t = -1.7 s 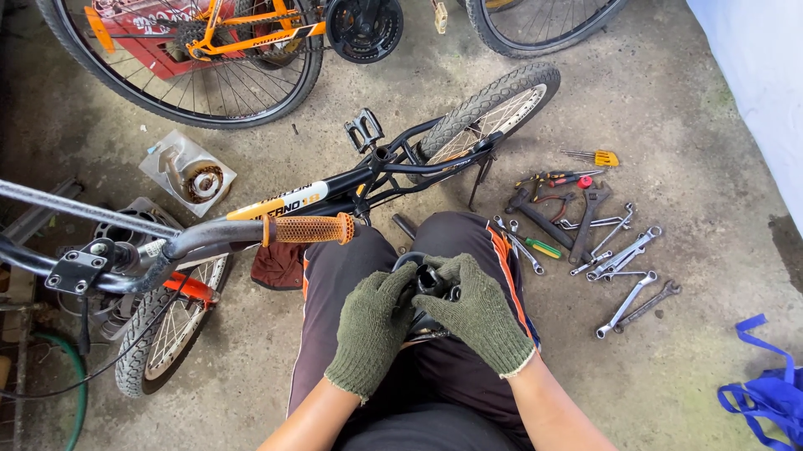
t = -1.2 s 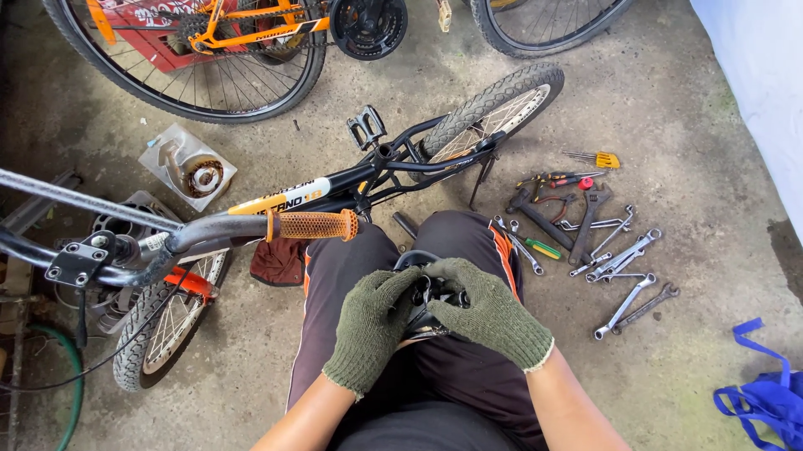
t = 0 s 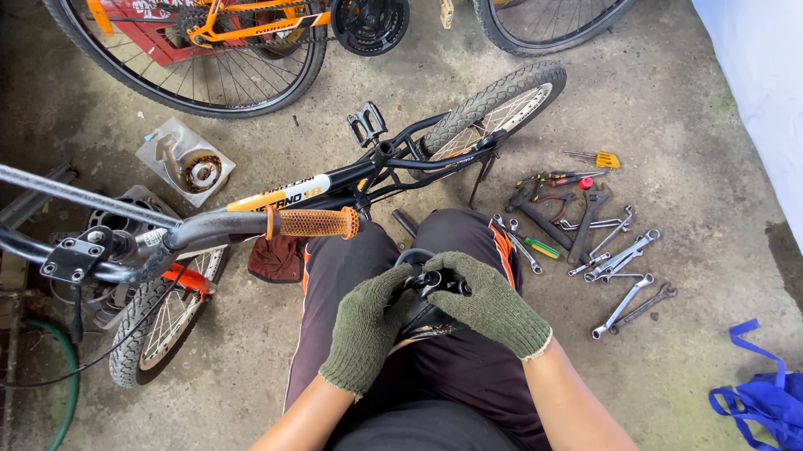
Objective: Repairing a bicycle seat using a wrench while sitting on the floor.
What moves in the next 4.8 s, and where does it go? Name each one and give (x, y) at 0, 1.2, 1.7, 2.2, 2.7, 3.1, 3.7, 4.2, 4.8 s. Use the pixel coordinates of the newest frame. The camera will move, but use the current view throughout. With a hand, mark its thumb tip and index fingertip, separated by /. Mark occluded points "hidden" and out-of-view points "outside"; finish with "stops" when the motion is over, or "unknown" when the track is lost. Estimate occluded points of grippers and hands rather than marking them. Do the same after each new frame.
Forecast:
left hand: (407, 299)/(409, 270) (408, 302)/(407, 270) (404, 304)/(406, 275) (422, 317)/(409, 269) (423, 310)/(420, 277) (437, 327)/(419, 278) (429, 319)/(414, 276) (430, 317)/(415, 278) (439, 321)/(422, 279)
right hand: (438, 304)/(429, 270) (432, 299)/(424, 264) (478, 262)/(454, 246) (468, 281)/(462, 256) (456, 292)/(459, 274) (454, 317)/(451, 299) (457, 320)/(444, 305) (455, 319)/(441, 304) (450, 315)/(429, 298)

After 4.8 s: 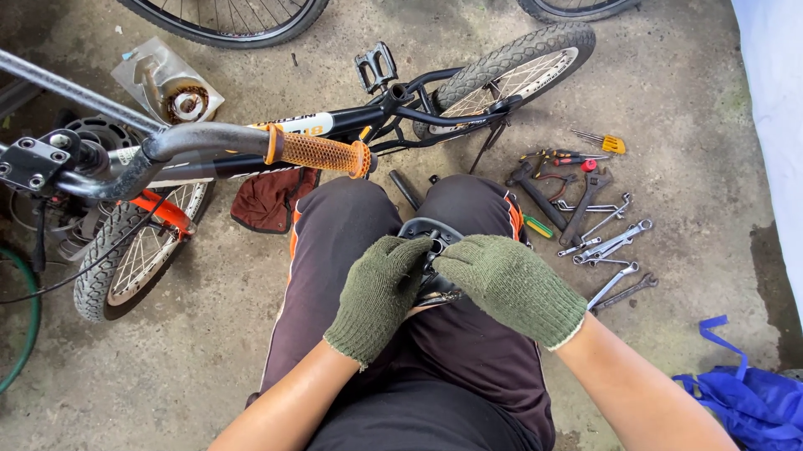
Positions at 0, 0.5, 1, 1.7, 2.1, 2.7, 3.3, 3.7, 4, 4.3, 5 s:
black bicycle saddle with metal clamp: (428, 267) (431, 268) (433, 268) (431, 268) (431, 267) (432, 266) (431, 266) (432, 258) (432, 253) stops
left hand: (440, 286)/(427, 242) (441, 284)/(416, 234) (433, 278)/(421, 232) (432, 271)/(413, 226) (428, 272)/(429, 235) (427, 281)/(434, 241) (434, 292)/(432, 248) (421, 271)/(432, 234) (419, 270)/(432, 233) (424, 277)/(431, 234) (435, 281)/(414, 205)
right hand: (455, 281)/(434, 261) (444, 269)/(441, 250) (464, 267)/(453, 248) (452, 282)/(436, 264) (451, 278)/(443, 258) (458, 274)/(437, 256) (446, 265)/(445, 244) (435, 273)/(442, 251) (439, 268)/(439, 249) (449, 261)/(438, 249) (445, 267)/(430, 230)

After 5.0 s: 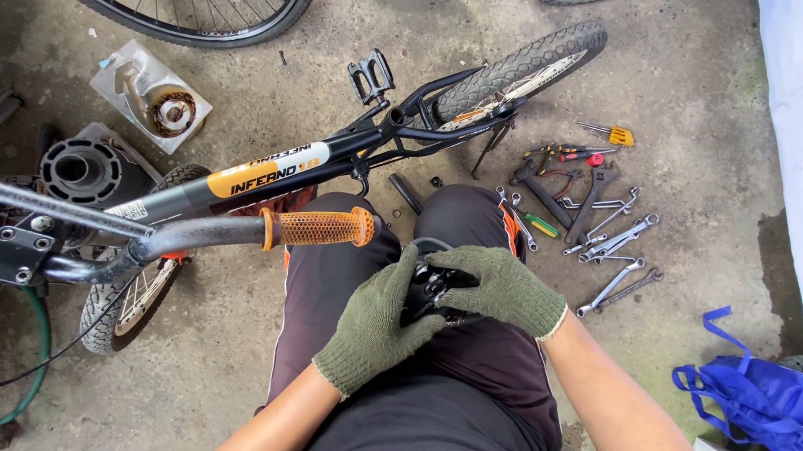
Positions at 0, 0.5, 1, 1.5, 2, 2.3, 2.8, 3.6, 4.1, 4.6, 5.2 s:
black bicycle saddle with metal clamp: (430, 287) (431, 290) (438, 299) (441, 298) (443, 301) (444, 302) (442, 301) (441, 300) (440, 296) (449, 298) (430, 274)
left hand: (437, 321)/(413, 247) (430, 344)/(417, 246) (423, 344)/(428, 257) (440, 342)/(430, 252) (444, 333)/(442, 274) (430, 340)/(445, 283) (424, 342)/(446, 286) (432, 340)/(447, 286) (437, 315)/(431, 262) (453, 329)/(441, 254) (443, 299)/(421, 223)
right hand: (447, 301)/(431, 262) (445, 306)/(430, 256) (439, 313)/(430, 264) (432, 308)/(428, 264) (429, 305)/(424, 269) (443, 308)/(426, 273) (446, 309)/(430, 275) (447, 302)/(431, 268) (454, 299)/(442, 273) (472, 267)/(478, 211) (419, 268)/(430, 214)

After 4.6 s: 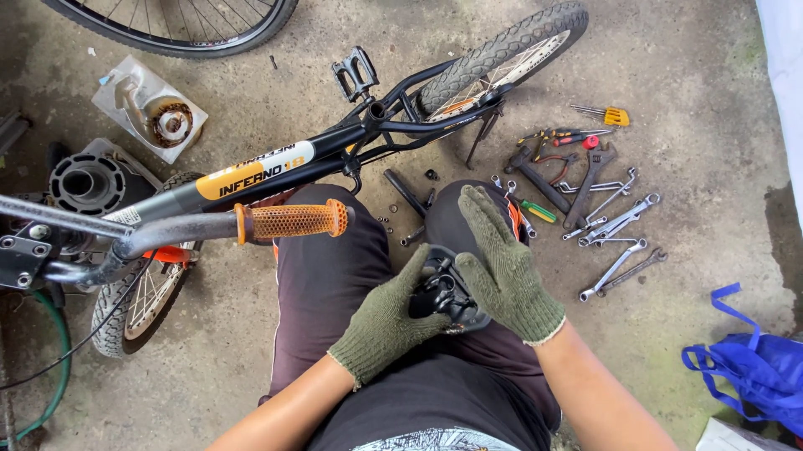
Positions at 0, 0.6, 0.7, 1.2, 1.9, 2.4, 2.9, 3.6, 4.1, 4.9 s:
black bicycle saddle with metal clamp: (439, 292) (420, 269) (422, 267) (427, 265) (441, 262) (438, 262) (437, 262) (452, 263) stops
left hand: (445, 322)/(429, 248) (435, 293)/(407, 219) (439, 294)/(407, 218) (442, 290)/(422, 224) (441, 289)/(433, 245) (447, 282)/(428, 246) (444, 282)/(432, 245) (456, 288)/(452, 248) stops
right hand: (457, 259)/(459, 203) (409, 264)/(417, 209) (417, 253)/(422, 196) (426, 252)/(430, 213) (447, 257)/(447, 247) (439, 251)/(437, 243) (441, 251)/(446, 245) (463, 261)/(450, 238) (453, 264)/(452, 248) (452, 262)/(449, 251)

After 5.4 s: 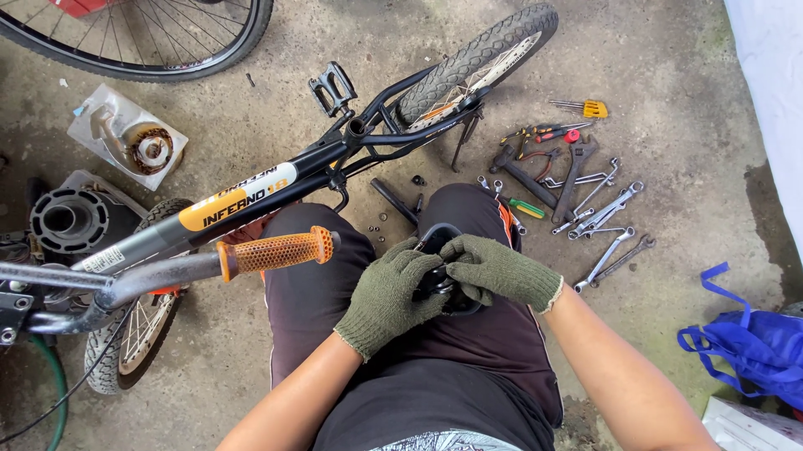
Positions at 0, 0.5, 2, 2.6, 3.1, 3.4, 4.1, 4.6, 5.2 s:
black bicycle saddle with metal clamp: (443, 273) (442, 275) (442, 278) (443, 279) (453, 282) (452, 282) (441, 278) (466, 250) (448, 243)
left hand: (449, 297)/(442, 257) (447, 298)/(441, 258) (450, 302)/(444, 260) (448, 302)/(445, 261) (455, 305)/(449, 264) (458, 303)/(449, 268) (442, 300)/(429, 259) (462, 281)/(411, 224) (452, 263)/(445, 236)
right hand: (451, 270)/(443, 261) (447, 274)/(439, 259) (443, 278)/(437, 266) (436, 278)/(444, 253) (452, 284)/(445, 248) (458, 276)/(446, 249) (501, 261)/(513, 224) (504, 227)/(510, 205) (474, 259)/(505, 221)

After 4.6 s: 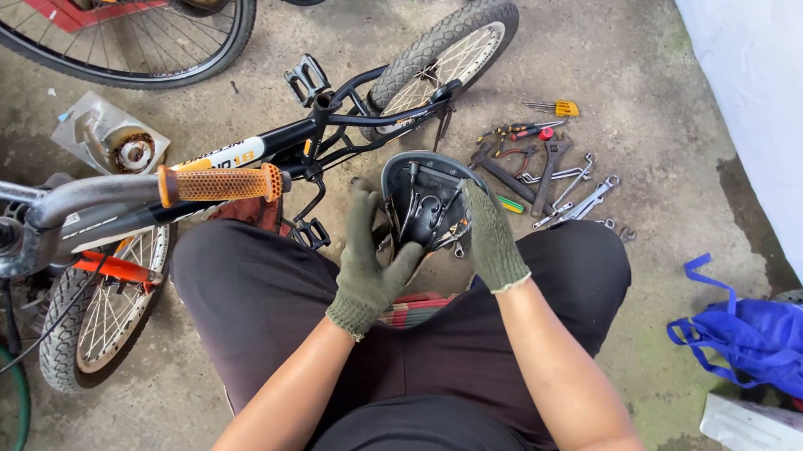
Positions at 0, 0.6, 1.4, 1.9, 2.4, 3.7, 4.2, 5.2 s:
black bicycle saddle with metal clamp: (422, 212) (409, 216) (376, 223) (382, 227) (389, 249) (391, 258) (390, 286) (393, 294)
left hand: (416, 240)/(362, 183) (412, 233)/(407, 211) (392, 256)/(387, 222) (388, 258)/(390, 224) (380, 244)/(392, 227) (388, 245)/(394, 241) (383, 261)/(397, 261) (393, 300)/(398, 270)
right hand: (458, 188)/(467, 171) (432, 224)/(459, 182) (374, 246)/(373, 192) (386, 245)/(383, 195) (390, 263)/(388, 226) (390, 265)/(388, 222) (397, 286)/(398, 246) (409, 298)/(407, 250)

